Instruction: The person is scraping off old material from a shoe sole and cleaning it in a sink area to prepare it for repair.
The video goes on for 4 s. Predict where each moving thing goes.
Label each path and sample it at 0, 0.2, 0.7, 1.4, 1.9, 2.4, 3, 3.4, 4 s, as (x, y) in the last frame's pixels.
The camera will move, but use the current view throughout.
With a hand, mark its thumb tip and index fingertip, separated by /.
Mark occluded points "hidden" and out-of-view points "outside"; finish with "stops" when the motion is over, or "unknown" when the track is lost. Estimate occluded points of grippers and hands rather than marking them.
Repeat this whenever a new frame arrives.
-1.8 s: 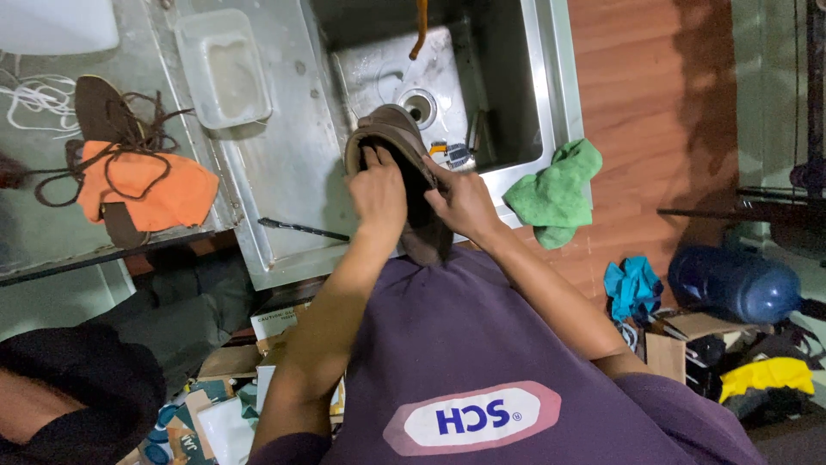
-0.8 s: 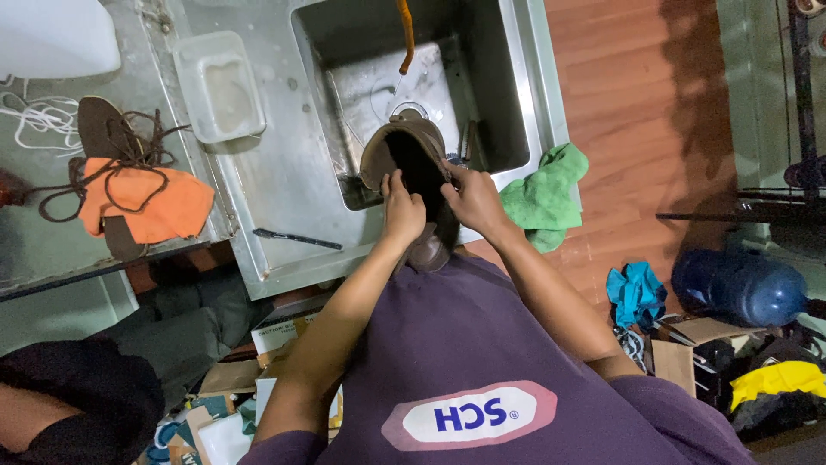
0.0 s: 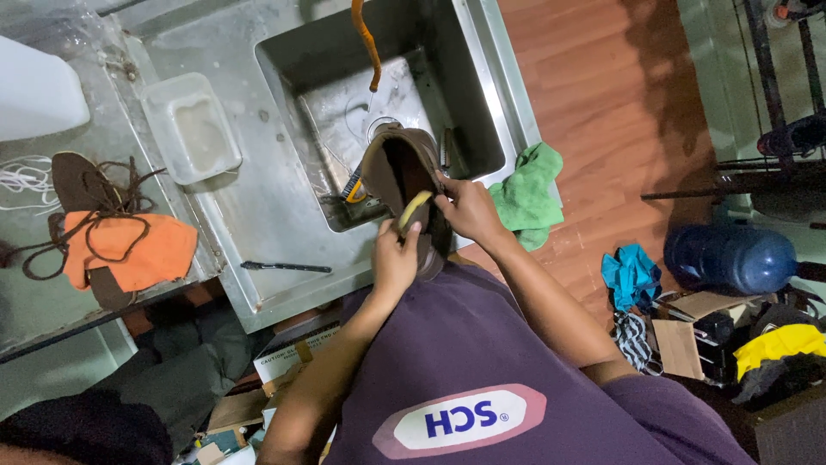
brown leather boot: (407, 187) (374, 199) (370, 194) (394, 140) (373, 141) (401, 175) (389, 189) (407, 175) (401, 171)
brown insole with yellow edge: (413, 209) (379, 214) (59, 241) (116, 288) stops
left hand: (414, 221)/(407, 226) (380, 221)/(377, 218) outside/(22, 298) (294, 208)/(330, 199) (398, 151)/(372, 159) (350, 258)/(356, 235) (348, 193)/(359, 186) (408, 214)/(375, 166) (382, 209)/(371, 191)
right hand: (440, 200)/(435, 180) (418, 206)/(407, 181) (416, 196)/(403, 170) (441, 165)/(439, 140) (422, 209)/(416, 186) (449, 211)/(432, 201) (442, 233)/(435, 166) (461, 214)/(448, 169) (441, 211)/(430, 178)

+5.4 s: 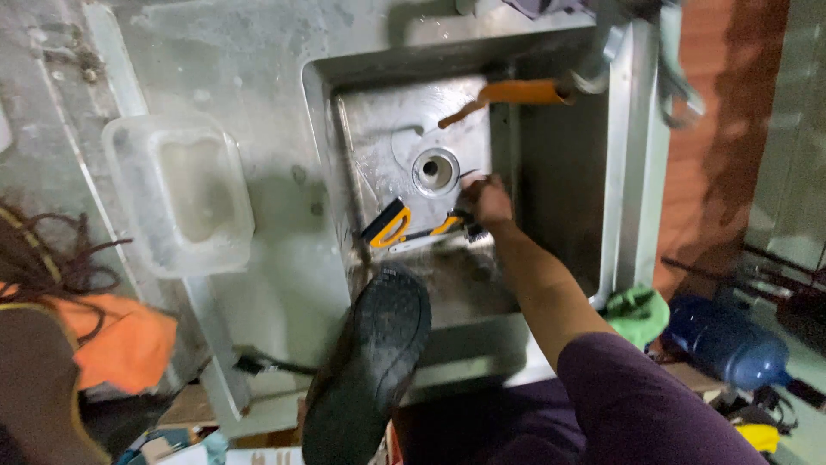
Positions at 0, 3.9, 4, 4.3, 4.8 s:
brown leather boot: hidden hidden hidden (371, 355) (344, 412)
wooden scrub brush: (472, 196) (411, 196) (411, 208) (417, 224) (181, 148)
right hand: (468, 201)/(469, 193) (408, 197)/(413, 197) (404, 220)/(413, 196) (408, 225)/(422, 228) (202, 168)/(206, 168)

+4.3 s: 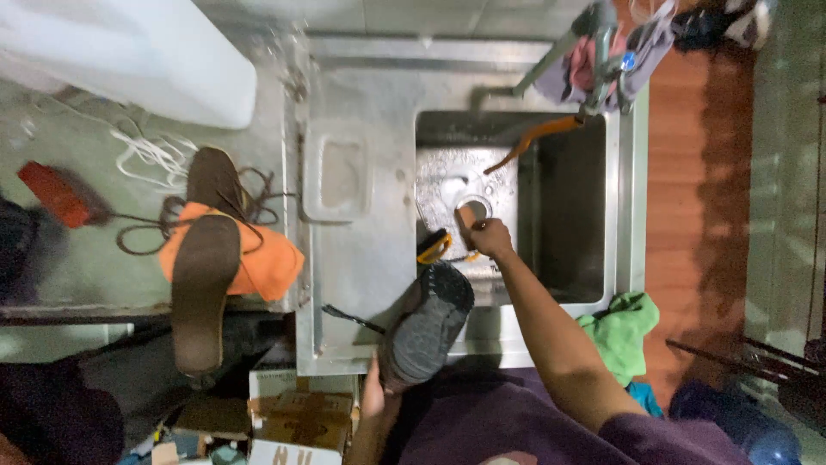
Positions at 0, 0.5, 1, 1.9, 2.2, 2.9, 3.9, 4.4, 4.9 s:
brown leather boot: (426, 323) (415, 332) (411, 334) (433, 310) (439, 313) (441, 320) (444, 329) stops
wooden scrub brush: (469, 222) (336, 147) (330, 163) (458, 279) (465, 303) (484, 334) (482, 320) (478, 378) (476, 331)
left hand: (377, 345)/(395, 336) (382, 355)/(389, 344) (384, 353)/(384, 345) (436, 349)/(413, 334) (439, 354)/(411, 341) (448, 360)/(415, 351) (443, 361)/(413, 353) (442, 370)/(413, 360) (439, 369)/(413, 359)
right hand: (462, 221)/(471, 227) (345, 160)/(345, 162) (334, 171)/(341, 170) (445, 272)/(452, 274) (451, 305)/(455, 297) (471, 338)/(473, 316) (471, 319)/(470, 309) (468, 346)/(471, 373) (465, 345)/(463, 327)

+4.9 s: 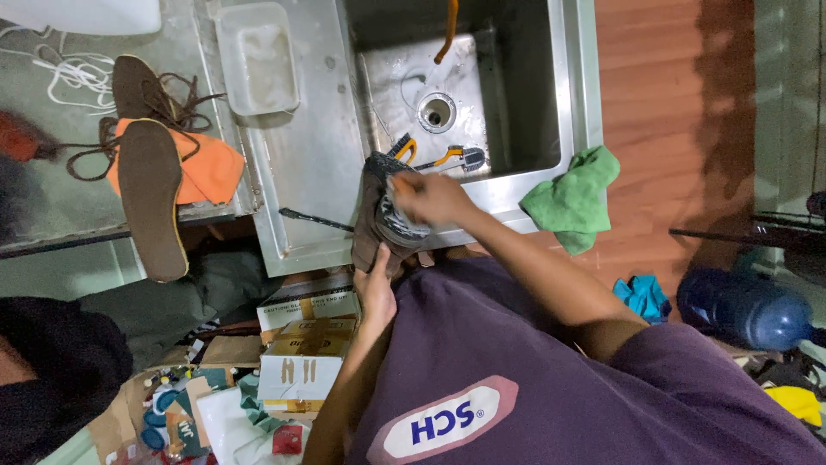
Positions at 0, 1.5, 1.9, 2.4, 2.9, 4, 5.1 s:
brown leather boot: (387, 213) (387, 218) (384, 217) (370, 239) (369, 235) (366, 236) (374, 235)
wooden scrub brush: (401, 194) (415, 223) (400, 205) (383, 207) (384, 161) (387, 194) (397, 191)
left hand: (387, 248)/(369, 248) (378, 248)/(362, 251) (374, 251)/(362, 246) (334, 266)/(339, 266) (328, 267)/(333, 267) (331, 269)/(334, 274) (342, 267)/(348, 275)
right hand: (384, 202)/(395, 197) (398, 204)/(397, 198) (382, 199)/(391, 193) (378, 210)/(375, 200) (370, 174)/(392, 190) (377, 199)/(385, 181) (387, 185)/(396, 185)

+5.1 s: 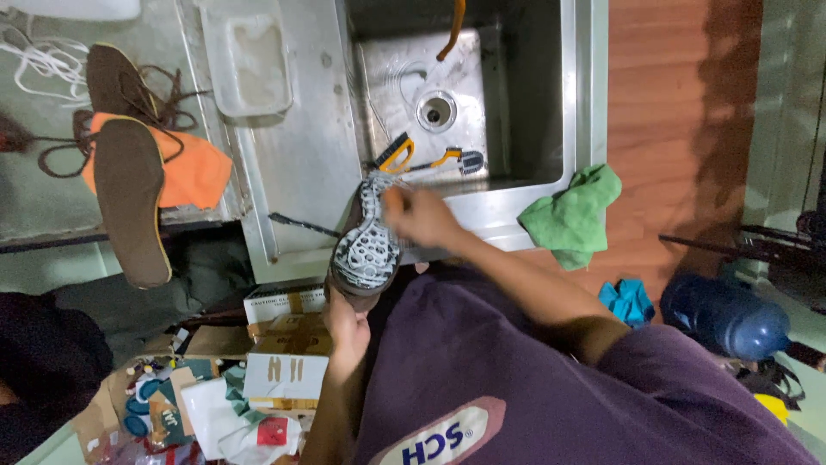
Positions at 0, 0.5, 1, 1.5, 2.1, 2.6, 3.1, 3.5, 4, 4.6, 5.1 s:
brown leather boot: (368, 242) (373, 236) (376, 227) (377, 221) (381, 218) (382, 220) (377, 227) (375, 227) (370, 234) (360, 234) (362, 240)
wooden scrub brush: (394, 207) (405, 193) (396, 186) (426, 226) (405, 194) (404, 184) (389, 200) (389, 212) (397, 235) (389, 161) (361, 188)
left hand: (333, 275)/(339, 281) (336, 269)/(344, 274) (354, 250)/(345, 244) (391, 230)/(356, 224) (398, 231)/(360, 226) (385, 245)/(351, 237) (377, 257)/(345, 247) (370, 256)/(343, 248) (324, 263)/(329, 266) (315, 263)/(321, 269) (322, 263)/(330, 262)
right hand: (385, 202)/(393, 199) (387, 207)/(404, 185) (379, 186)/(395, 182) (425, 220)/(407, 179) (407, 203)/(391, 161) (393, 179)/(395, 168) (377, 205)/(383, 187) (378, 208)/(385, 195) (388, 234)/(389, 211) (365, 166)/(388, 156) (348, 194)/(365, 175)

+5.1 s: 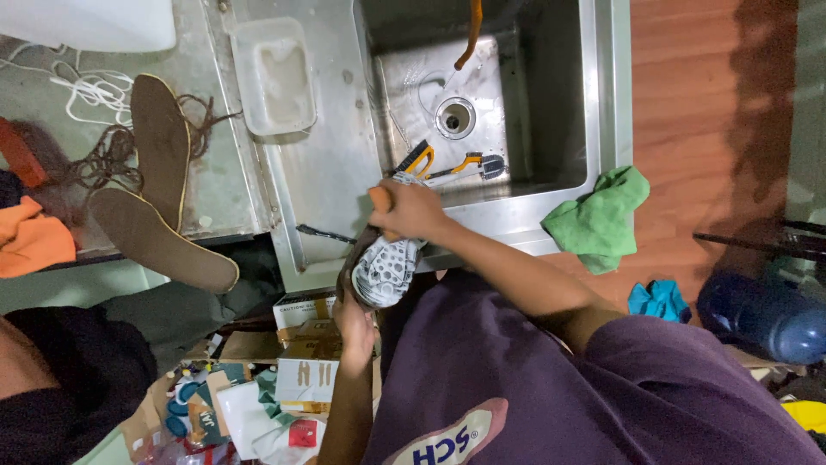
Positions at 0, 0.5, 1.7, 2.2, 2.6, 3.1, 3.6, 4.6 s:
brown leather boot: (385, 252) (388, 240) (394, 241) (396, 239) (393, 244) (399, 229) (407, 232) (398, 240)
wooden scrub brush: (382, 201) (422, 165) (434, 189) (420, 213) (430, 236) (442, 216) (420, 196) (428, 227)
left hand: (347, 275)/(355, 273) (353, 269)/(354, 269) (356, 274)/(362, 279) (361, 267)/(365, 277) (392, 245)/(366, 246) (412, 238)/(375, 234) (413, 241)/(374, 239) (381, 265)/(369, 253)
right hand: (370, 208)/(386, 188) (408, 165)/(421, 174) (417, 200)/(426, 178) (406, 219)/(413, 208) (417, 219)/(412, 207) (441, 226)/(419, 185) (413, 195)/(401, 166) (415, 206)/(422, 218)

